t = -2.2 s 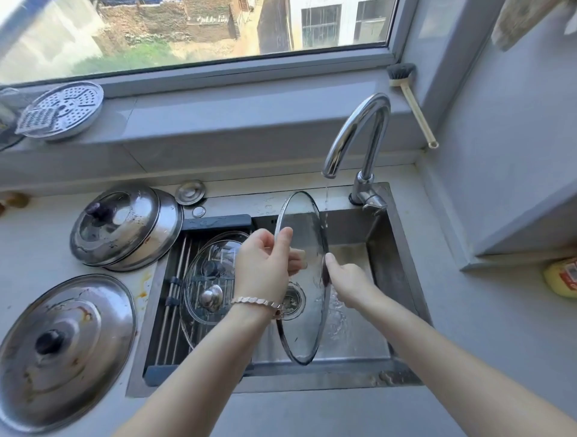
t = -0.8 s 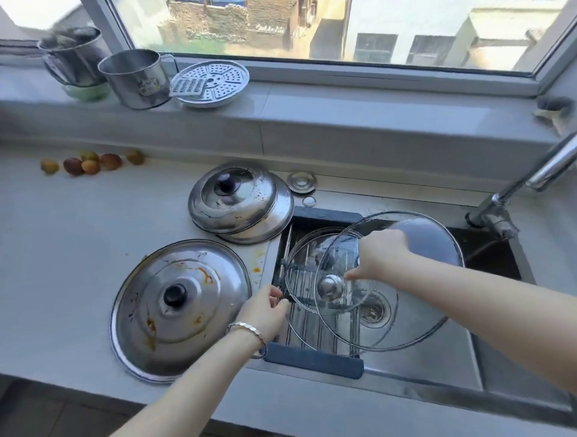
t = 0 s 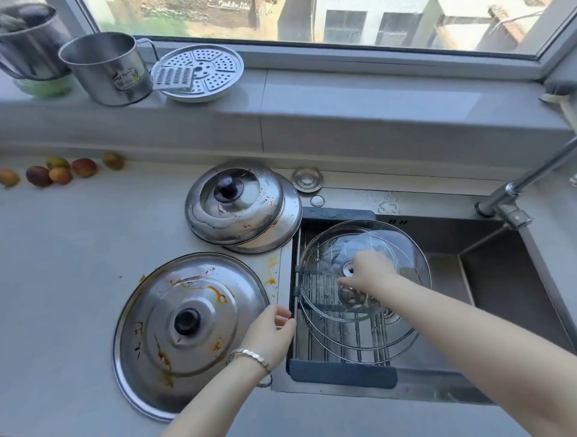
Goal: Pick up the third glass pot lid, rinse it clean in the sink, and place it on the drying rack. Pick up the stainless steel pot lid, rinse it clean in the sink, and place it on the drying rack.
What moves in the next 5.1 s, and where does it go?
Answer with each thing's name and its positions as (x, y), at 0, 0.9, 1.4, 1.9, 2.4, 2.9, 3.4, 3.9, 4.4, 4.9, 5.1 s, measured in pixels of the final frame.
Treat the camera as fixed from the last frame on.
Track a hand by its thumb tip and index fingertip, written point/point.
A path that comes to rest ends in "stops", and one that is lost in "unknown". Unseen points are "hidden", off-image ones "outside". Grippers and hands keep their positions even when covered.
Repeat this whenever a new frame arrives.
glass pot lid with metal rim: (364, 271) (358, 271) (351, 271) stops
domed steel lid with glass center and dark knob: (234, 202) (231, 202) (284, 195) (468, 284) outside (508, 290) (483, 256) (487, 252) (513, 257) (500, 253) (501, 254)
chrome faucet handle: (515, 216) (515, 216) (515, 216) (515, 216) (515, 216) (515, 216) (520, 215) (526, 217) (552, 214) stops
left hand: (293, 314)/(292, 313) (245, 196)/(236, 185) (293, 177)/(286, 168) (490, 257)/(470, 235) outside/(573, 286) (488, 260)/(487, 271) (454, 234)/(457, 249) (458, 231)/(456, 248) (474, 235)/(485, 248) (464, 243)/(479, 254) (466, 242)/(478, 252)
right hand: (338, 277)/(358, 275) (361, 244)/(361, 246) (376, 213)/(371, 220) (544, 225)/(512, 240) outside outside/(560, 245) (511, 225)/(511, 229) (519, 234)/(527, 227) (511, 265)/(472, 230) (510, 254)/(484, 218) (493, 255)/(486, 222)

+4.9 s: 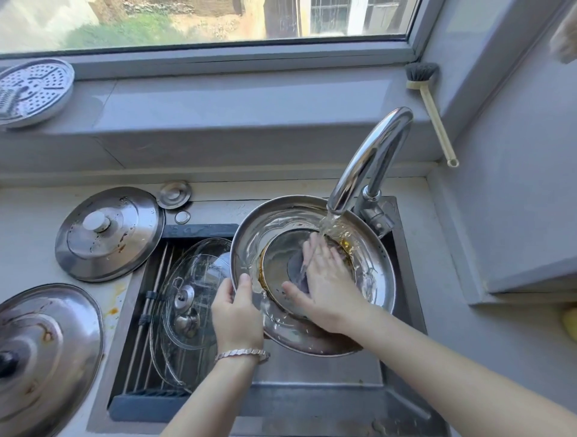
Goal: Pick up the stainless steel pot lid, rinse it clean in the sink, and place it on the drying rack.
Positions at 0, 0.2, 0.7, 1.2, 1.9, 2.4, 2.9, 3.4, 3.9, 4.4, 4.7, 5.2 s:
domed steel lid with glass center and dark knob: (313, 275) (313, 276) (335, 283) (329, 281) (300, 263) (310, 293) (292, 305) (326, 290) (324, 266) (274, 253) (282, 261) (343, 329)
left hand: (242, 273)/(256, 285) (243, 272)/(258, 282) (255, 272)/(270, 290) (250, 270)/(264, 286) (231, 265)/(240, 294) (271, 256)/(269, 243) (260, 263)/(246, 258) (256, 261)/(262, 294) (250, 259)/(265, 282) (196, 264)/(213, 290) (204, 269)/(219, 294) (293, 325)/(290, 322)
right hand: (281, 285)/(299, 236) (284, 282)/(302, 240) (277, 236)/(312, 204) (264, 256)/(275, 216) (306, 257)/(336, 227) (312, 321)/(316, 345) (313, 305)/(323, 290) (261, 321)/(260, 267) (251, 289)/(240, 242) (319, 327)/(309, 306) (302, 364)/(294, 331) (359, 402)/(335, 367)

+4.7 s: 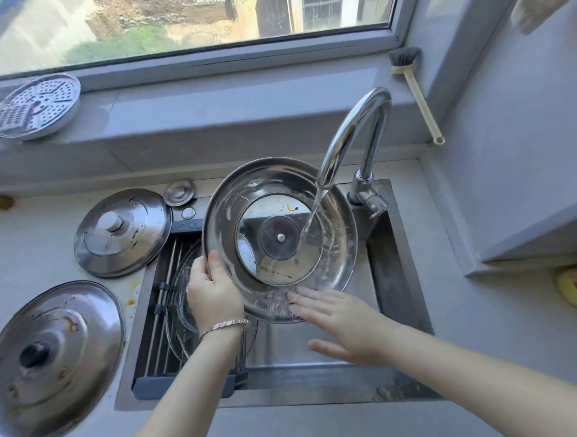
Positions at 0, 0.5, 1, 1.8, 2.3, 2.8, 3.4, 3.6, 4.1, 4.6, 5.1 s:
domed steel lid with glass center and dark knob: (280, 239) (340, 298) (361, 310) (314, 268) (320, 278) (314, 267) (301, 251) (301, 245) (283, 234) (273, 234) (267, 246)
left hand: (210, 248)/(225, 270) (294, 297)/(292, 295) (337, 298)/(314, 318) (278, 239)/(284, 281) (288, 242)/(288, 284) (281, 246)/(279, 291) (244, 222)/(272, 229) (241, 219)/(269, 225) (221, 225)/(244, 228) (208, 227)/(235, 238) (207, 245)/(228, 253)
right hand: (304, 330)/(296, 306) (357, 359)/(335, 332) (369, 304)/(342, 299) (319, 186)/(323, 183) (318, 199)/(318, 196) (331, 196)/(317, 207) (271, 225)/(287, 193) (261, 234)/(265, 198) (280, 261)/(285, 222) (278, 263)/(281, 231) (296, 245)/(293, 231)

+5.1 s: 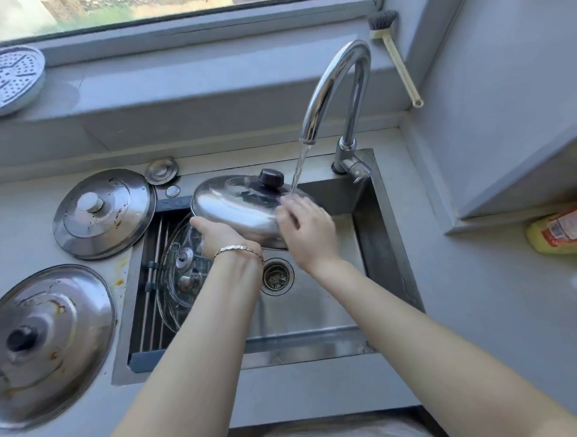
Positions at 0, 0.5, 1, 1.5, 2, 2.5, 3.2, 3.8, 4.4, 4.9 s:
domed steel lid with glass center and dark knob: (255, 211) (265, 218) (299, 255) (261, 223) (255, 223) (281, 238) (306, 220) (345, 261) (315, 227) (313, 252)
left hand: (194, 210)/(216, 220) (192, 210)/(221, 213) (237, 206)/(264, 221) (195, 189)/(223, 200) (184, 188)/(213, 203) (221, 198)/(250, 210) (240, 235)/(266, 240) (333, 284)/(308, 278) (253, 238)/(266, 243) (242, 252)/(253, 258)
right hand: (283, 205)/(279, 195) (310, 199)/(318, 188) (231, 187)/(236, 203) (277, 189)/(283, 197) (276, 171)/(278, 196) (334, 225)/(330, 236) (365, 183)/(357, 183) (373, 249)/(370, 261) (354, 210)/(359, 206) (381, 192)/(383, 190)

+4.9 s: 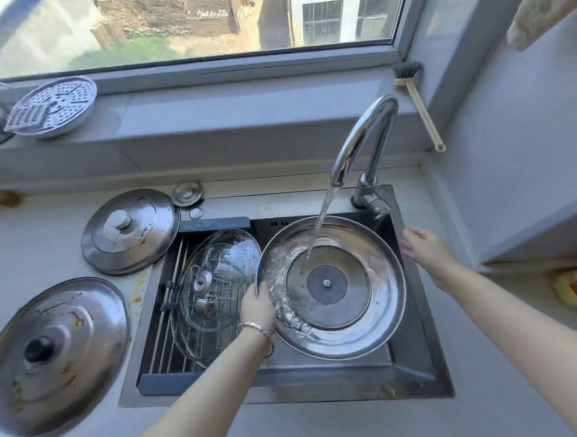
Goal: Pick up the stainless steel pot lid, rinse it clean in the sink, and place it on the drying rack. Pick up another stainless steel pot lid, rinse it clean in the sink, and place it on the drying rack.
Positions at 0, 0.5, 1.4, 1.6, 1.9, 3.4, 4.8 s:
domed steel lid with glass center and dark knob: (331, 287) (313, 287) (353, 295) (356, 306) (364, 329) (197, 278) hidden
large steel lid with black knob: (56, 355) (56, 355) (56, 355) (56, 355) (56, 355) (56, 355) (136, 321)
left hand: (261, 281)/(270, 288) (265, 276)/(263, 291) (329, 285)/(328, 302) (342, 300)/(332, 314) (356, 322)/(350, 339) (111, 329)/(121, 325) (81, 289)/(82, 274)
right hand: (402, 231)/(403, 229) (361, 228)/(359, 208) (415, 309)/(395, 297) (410, 303)/(396, 298) (363, 264)/(359, 276) (177, 270)/(189, 249) (181, 247)/(169, 269)

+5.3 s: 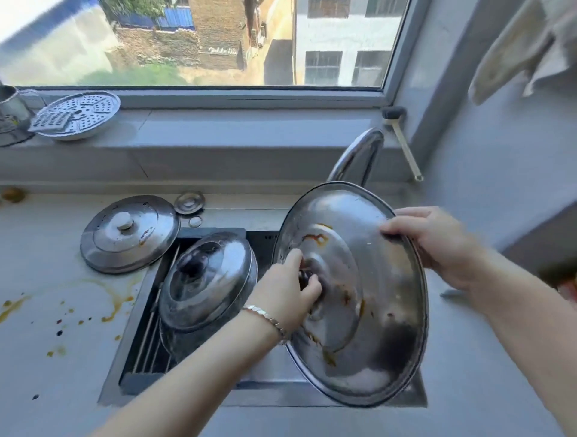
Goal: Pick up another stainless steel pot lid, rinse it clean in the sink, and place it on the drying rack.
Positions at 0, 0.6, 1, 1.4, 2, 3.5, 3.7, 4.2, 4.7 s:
large steel lid with black knob: (349, 293) (293, 265) (299, 286) (299, 281) (301, 286) (308, 286) (308, 285) (309, 293) (304, 291)
left hand: (316, 270)/(305, 263) (302, 241)/(297, 262) (265, 258)/(268, 250) (252, 252)/(254, 251) (252, 255)/(253, 254) (240, 235)/(247, 271) (238, 236)/(252, 264) (237, 241)/(245, 273) (229, 239)/(233, 272)
right hand: (374, 229)/(378, 240) (306, 282)/(311, 289) (348, 226)/(346, 249) (351, 226)/(350, 233) (359, 233)/(354, 244) (280, 258)/(283, 231) (256, 283)/(251, 246) (262, 253)/(273, 225) (269, 243)/(282, 217)

